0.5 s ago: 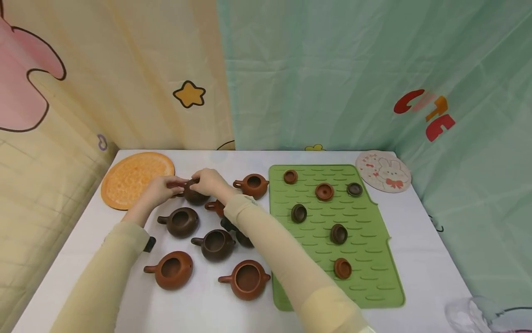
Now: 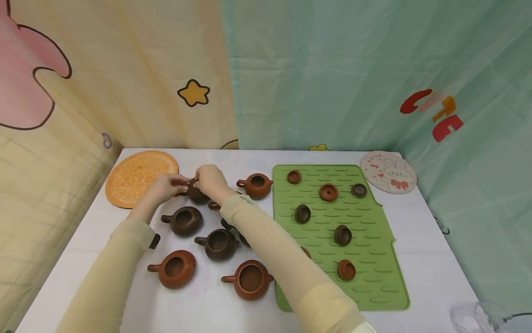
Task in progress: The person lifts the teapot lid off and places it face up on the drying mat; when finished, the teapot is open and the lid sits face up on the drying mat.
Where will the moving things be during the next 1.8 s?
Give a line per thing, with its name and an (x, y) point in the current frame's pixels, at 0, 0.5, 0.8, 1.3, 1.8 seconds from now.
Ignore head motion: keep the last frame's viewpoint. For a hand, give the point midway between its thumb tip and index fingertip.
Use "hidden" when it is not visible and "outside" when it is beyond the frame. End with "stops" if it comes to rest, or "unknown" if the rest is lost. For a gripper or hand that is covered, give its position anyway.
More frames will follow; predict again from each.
dark brown clay teapot lid: (196, 185) (202, 175) (252, 174) (341, 196) (367, 216)
right hand: (192, 183) (203, 172) (252, 169) (340, 190) (371, 208)

